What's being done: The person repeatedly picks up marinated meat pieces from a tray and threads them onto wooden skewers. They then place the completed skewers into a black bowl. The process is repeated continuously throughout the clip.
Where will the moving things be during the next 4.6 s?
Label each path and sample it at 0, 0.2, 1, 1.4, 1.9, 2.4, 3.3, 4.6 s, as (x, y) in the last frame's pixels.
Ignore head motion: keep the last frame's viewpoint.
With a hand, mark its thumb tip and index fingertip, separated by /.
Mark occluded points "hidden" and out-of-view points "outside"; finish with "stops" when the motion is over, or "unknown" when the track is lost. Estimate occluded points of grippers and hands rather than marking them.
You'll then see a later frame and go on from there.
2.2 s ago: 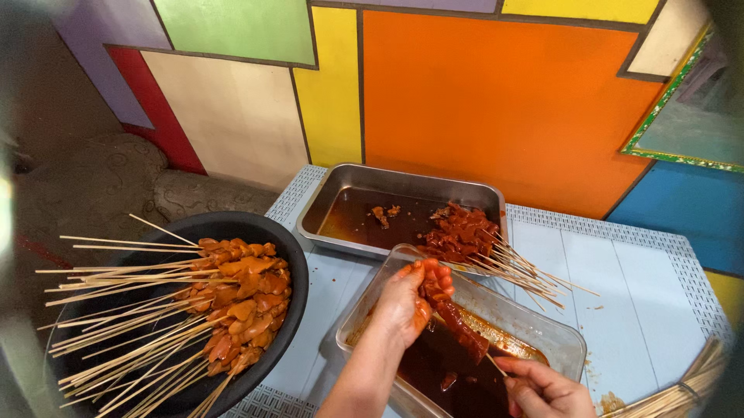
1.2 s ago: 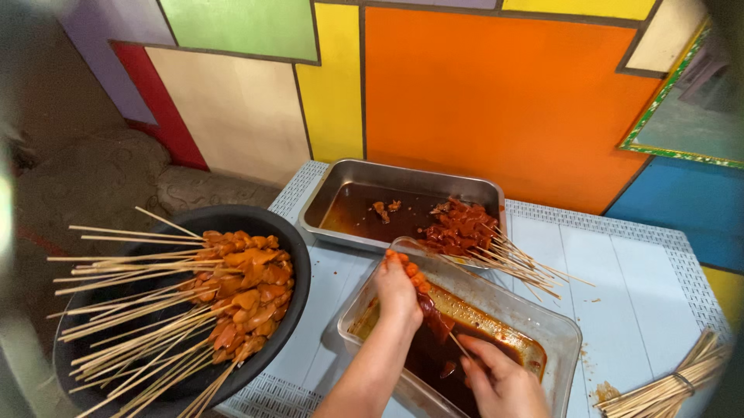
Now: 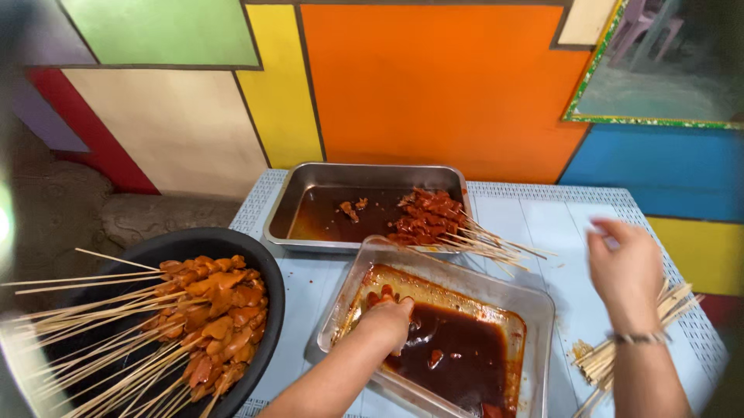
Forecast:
thin wooden skewer: hidden hidden hidden hidden (567, 361) (486, 321) (483, 318) (477, 326)
tied bundle of wooden skewers: (660, 316) (636, 330) (639, 333) (635, 340) stops
clump of marinated meat pieces: (381, 298) (389, 304) (423, 326) (425, 285) (415, 294) (405, 303) hidden (407, 304)
left hand: (391, 347)/(405, 307) (393, 342)/(402, 335) (452, 390)/(470, 386) (417, 323)/(433, 308) (404, 320)/(412, 319) (394, 294)/(411, 290) (404, 320)/(409, 315) (417, 344)/(423, 337)
right hand: (588, 233)/(593, 226) (606, 327)/(636, 312) (634, 335)/(639, 336) (629, 326)/(641, 321) (606, 318)/(613, 290) (498, 327)/(496, 252) (528, 355)/(522, 343) (528, 363)/(519, 346)

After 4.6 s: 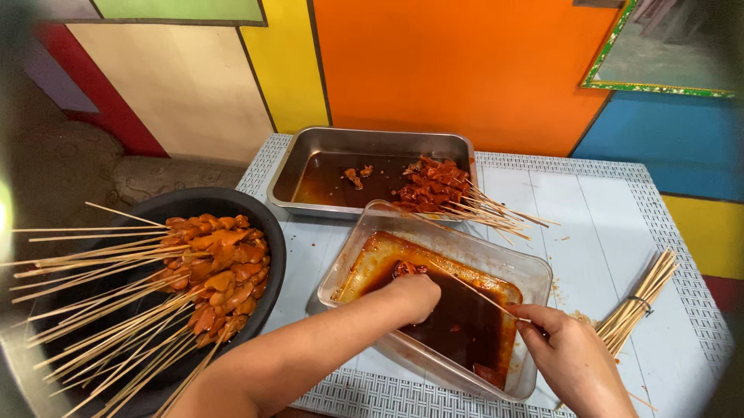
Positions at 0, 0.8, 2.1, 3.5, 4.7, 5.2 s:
thin wooden skewer: (474, 290) (470, 288) (461, 281) (461, 277) (473, 293) (470, 292)
clump of marinated meat pieces: (407, 269) (417, 254) (407, 255) (413, 245) (434, 258) (435, 249)
left hand: (415, 308)/(421, 302) (419, 242)/(425, 235) (411, 245)/(413, 238) (413, 255)/(402, 233) (427, 251)/(433, 242) (422, 239)/(431, 239)
right hand: (522, 327)/(514, 311) (514, 321)/(511, 310) (503, 315)/(502, 301) (486, 306)/(482, 295) (508, 328)/(507, 313) (506, 330)/(502, 315)

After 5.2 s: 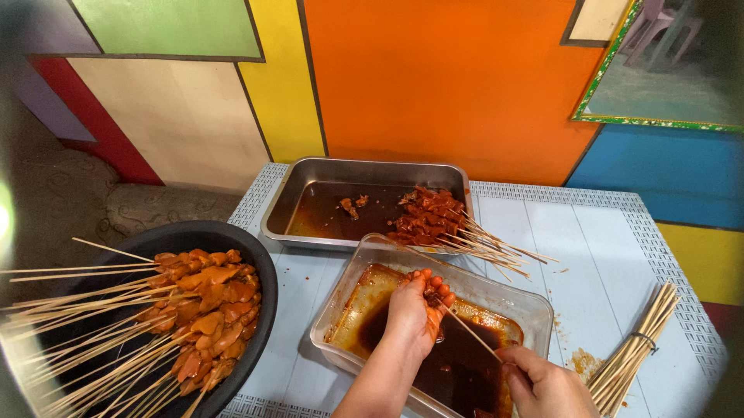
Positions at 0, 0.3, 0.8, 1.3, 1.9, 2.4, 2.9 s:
thin wooden skewer: (470, 331) (466, 331) (449, 328) (481, 335) (482, 329) (485, 333) (470, 312)
clump of marinated meat pieces: (434, 297) (430, 300) (410, 295) (412, 294) (388, 300) stops
left hand: (420, 275)/(429, 275) (421, 272)/(433, 277) (405, 267)/(416, 274) (423, 280)/(419, 279) (439, 335)/(443, 311) (434, 323)/(434, 318) (417, 273)/(425, 269)
right hand: (508, 373)/(503, 355) (498, 367)/(498, 352) (478, 368)/(477, 356) (527, 370)/(523, 359) (522, 356)/(514, 346) (530, 367)/(522, 354) (512, 352)/(511, 339)

